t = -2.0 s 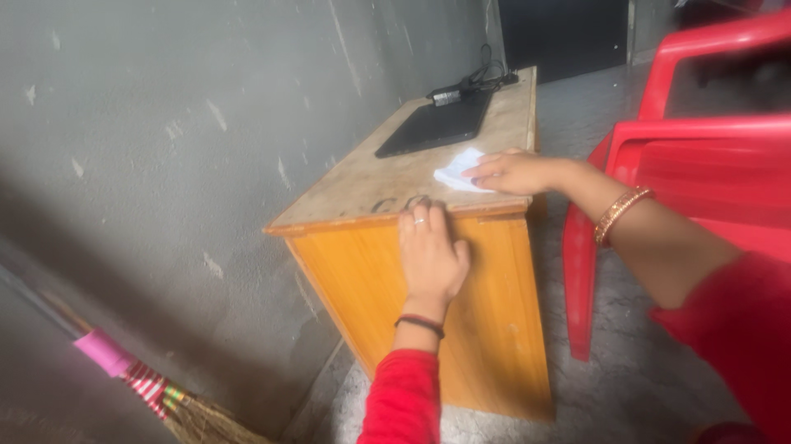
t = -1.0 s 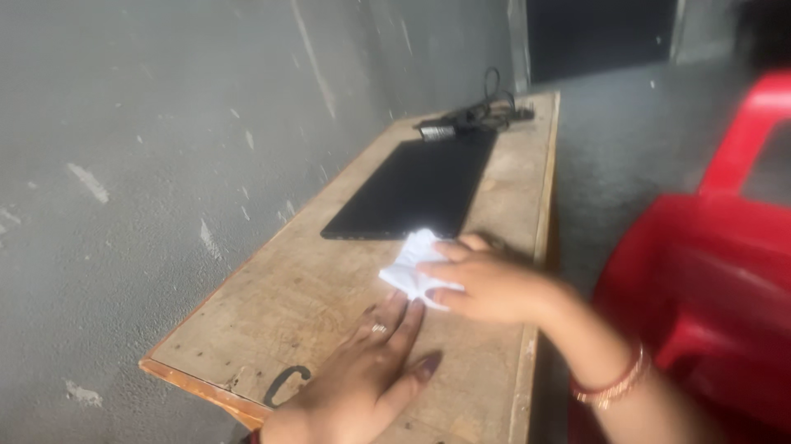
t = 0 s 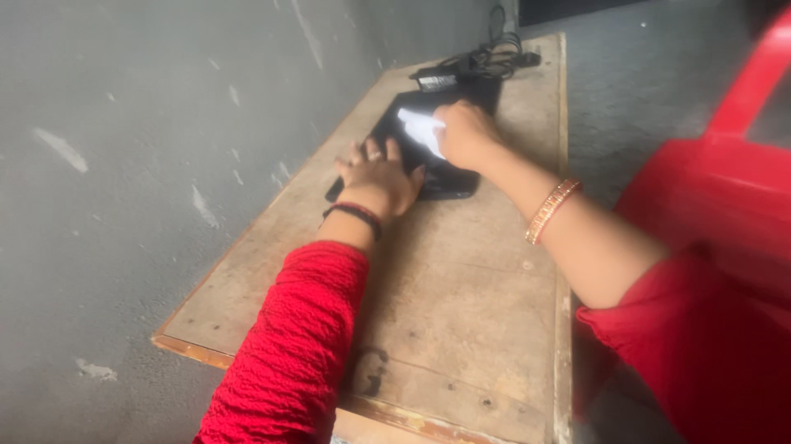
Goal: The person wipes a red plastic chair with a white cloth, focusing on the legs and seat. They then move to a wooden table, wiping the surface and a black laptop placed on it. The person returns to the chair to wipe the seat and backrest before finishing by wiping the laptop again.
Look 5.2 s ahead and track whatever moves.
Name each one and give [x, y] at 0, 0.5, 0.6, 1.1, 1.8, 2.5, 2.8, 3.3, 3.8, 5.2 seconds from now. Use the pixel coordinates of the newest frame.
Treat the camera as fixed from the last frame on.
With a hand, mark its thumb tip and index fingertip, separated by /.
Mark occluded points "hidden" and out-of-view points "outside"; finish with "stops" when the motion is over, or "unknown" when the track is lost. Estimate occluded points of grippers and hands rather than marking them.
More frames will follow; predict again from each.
white cloth: [423, 130] [409, 150] [395, 156] [390, 163] [385, 153] [386, 160] [375, 167] [376, 173] [329, 271] [411, 278]
left hand: [421, 167]/[390, 136] [368, 210]/[328, 199] [374, 211]/[332, 198] [379, 228]/[341, 212] [367, 218]/[331, 196] [355, 220]/[315, 201] [342, 221]/[313, 213] [400, 280]/[372, 251] [363, 299]/[298, 297] [367, 321]/[346, 297]
right hand: [436, 129]/[435, 123] [419, 158]/[417, 152] [403, 169]/[396, 155] [394, 170]/[396, 152] [405, 162]/[394, 150] [395, 181]/[395, 160] [399, 177]/[389, 169] [398, 177]/[393, 173] [369, 278]/[328, 277] [440, 297]/[413, 269]

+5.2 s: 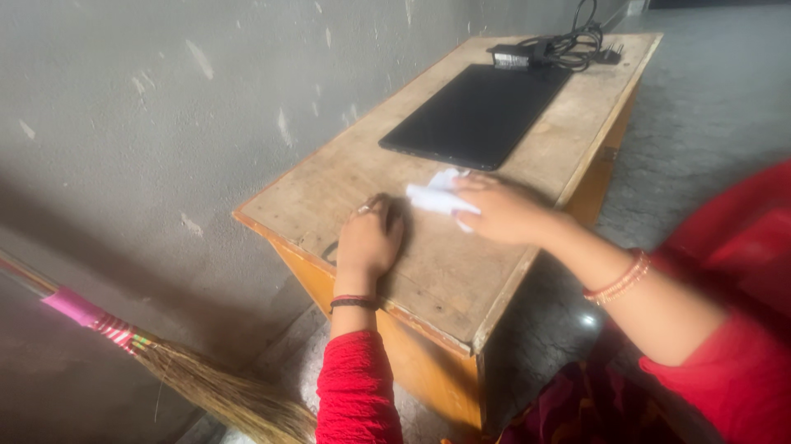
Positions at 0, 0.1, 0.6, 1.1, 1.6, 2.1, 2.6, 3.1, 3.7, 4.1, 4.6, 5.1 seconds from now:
white cloth: [441, 197] [443, 193] [435, 199] [426, 200] [425, 201] [431, 207] [429, 224] [437, 214] [440, 221] [424, 224] [426, 204] [484, 185]
left hand: [399, 217]/[389, 198] [398, 217]/[390, 199] [390, 217]/[389, 202] [386, 215]/[387, 202] [382, 219]/[382, 205] [379, 222]/[383, 206] [387, 229]/[385, 214] [462, 259]/[438, 228] [498, 316]/[487, 273] [489, 313]/[474, 284] [477, 313]/[467, 297] [475, 313]/[466, 298]
right hand: [458, 217]/[445, 193] [456, 216]/[446, 192] [448, 221]/[436, 198] [439, 222]/[427, 193] [442, 223]/[431, 204] [449, 226]/[439, 211] [453, 243]/[439, 230] [464, 232]/[445, 214] [468, 234]/[442, 217] [454, 242]/[428, 220] [448, 227]/[432, 200] [498, 205]/[486, 179]

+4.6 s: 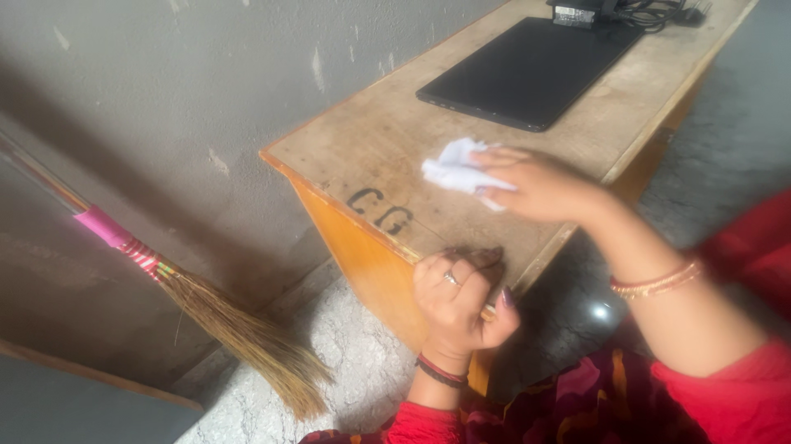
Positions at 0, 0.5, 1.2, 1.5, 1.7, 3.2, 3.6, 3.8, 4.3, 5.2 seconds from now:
white cloth: [462, 169] [529, 152] [511, 151] [437, 182] [456, 137] [388, 128] [364, 153] [382, 127] [339, 178] [401, 114]
left hand: [508, 289]/[500, 271] [507, 289]/[499, 272] [506, 288]/[499, 270] [504, 285]/[498, 270] [504, 288]/[500, 273] [412, 228]/[398, 196] [424, 271]/[397, 207] [427, 272]/[391, 209] stops
right hand: [483, 195]/[468, 165] [542, 176]/[532, 146] [528, 179]/[529, 147] [464, 201]/[439, 170] [471, 158]/[459, 136] [400, 142]/[398, 128] [386, 162]/[369, 152] [396, 140]/[388, 133] [362, 185]/[347, 179] [418, 134]/[422, 132]

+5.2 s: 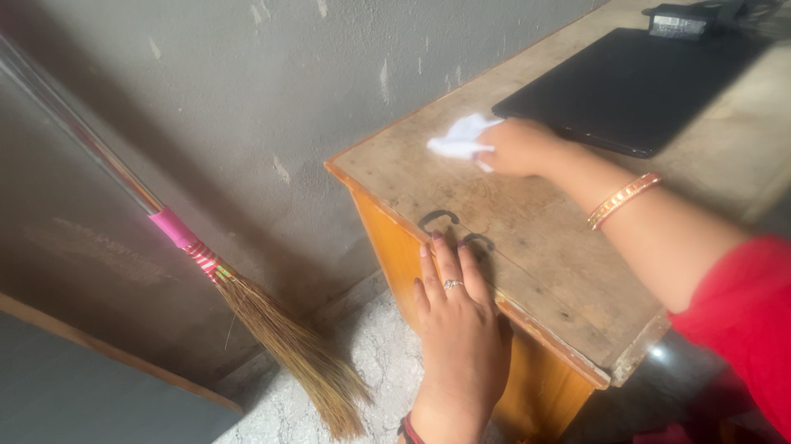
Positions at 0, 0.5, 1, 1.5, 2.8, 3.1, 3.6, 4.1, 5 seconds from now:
white cloth: [463, 138] [475, 135] [447, 154] [431, 167] [491, 147] [438, 198] [489, 151] [511, 139] [462, 197]
right hand: [482, 159]/[485, 157] [485, 155]/[484, 145] [467, 165]/[458, 152] [448, 177]/[438, 173] [497, 165]/[506, 155] [450, 215]/[440, 207] [495, 175]/[508, 161] [511, 162]/[522, 150] [469, 202]/[462, 195]

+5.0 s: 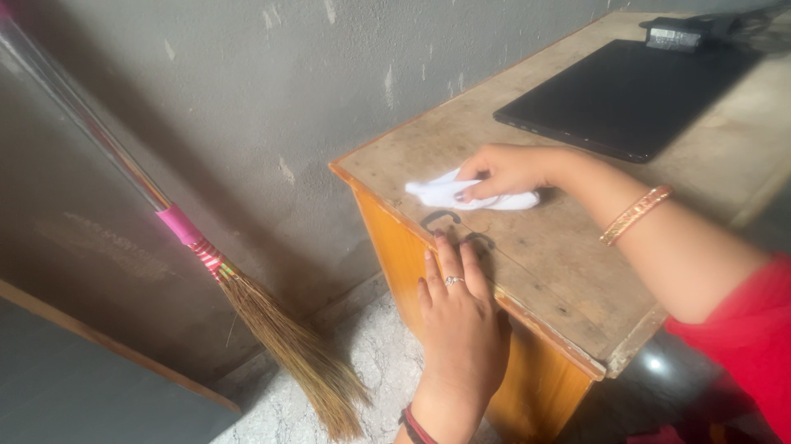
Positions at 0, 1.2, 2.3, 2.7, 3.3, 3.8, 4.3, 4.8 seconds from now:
white cloth: [460, 192] [465, 189] [480, 169] [489, 162] [460, 184] [466, 174] [489, 148] [469, 152]
left hand: [499, 314]/[459, 241] [497, 318]/[457, 244] [493, 315]/[457, 243] [491, 316]/[456, 243] [491, 316]/[459, 243] [490, 316]/[457, 241] [493, 325]/[457, 243] [497, 305]/[444, 232]
right hand: [466, 197]/[459, 191] [473, 197]/[465, 190] [483, 184]/[477, 171] [487, 174]/[486, 159] [468, 197]/[460, 184] [472, 190]/[463, 176] [491, 165]/[493, 146] [473, 168]/[471, 150]

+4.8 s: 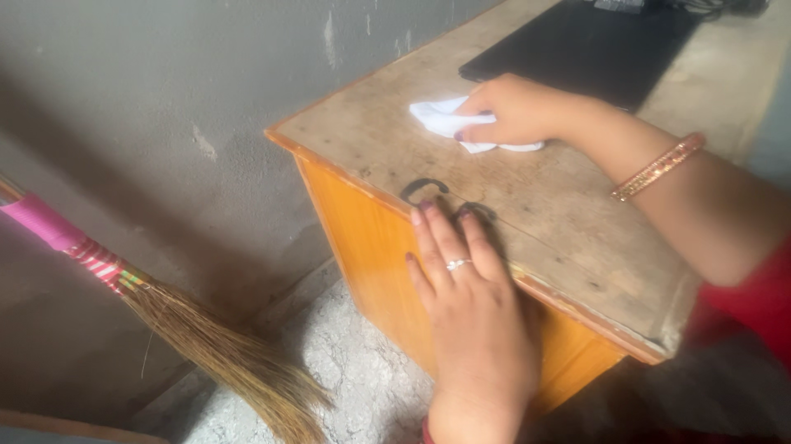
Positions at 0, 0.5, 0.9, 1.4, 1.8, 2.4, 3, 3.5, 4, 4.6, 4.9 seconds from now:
white cloth: [459, 123] [484, 108] [461, 128] [481, 104] [524, 116] [657, 143] outside [558, 399] [526, 398] [547, 392] [542, 422]
left hand: [523, 298]/[459, 215] [495, 290]/[461, 208] [552, 316]/[539, 229] [722, 331]/[684, 276] [739, 322]/[723, 260] [690, 265]/[689, 215] outside outside/[632, 415] outside/[648, 414] outside outside
right hand: [465, 142]/[458, 122] [482, 124]/[488, 110] [468, 149]/[464, 132] [482, 119]/[485, 110] [525, 133]/[530, 125] [672, 173]/[664, 167] outside [567, 404]/[551, 412] [546, 425]/[527, 419] [550, 394]/[514, 375] [555, 426]/[549, 430]

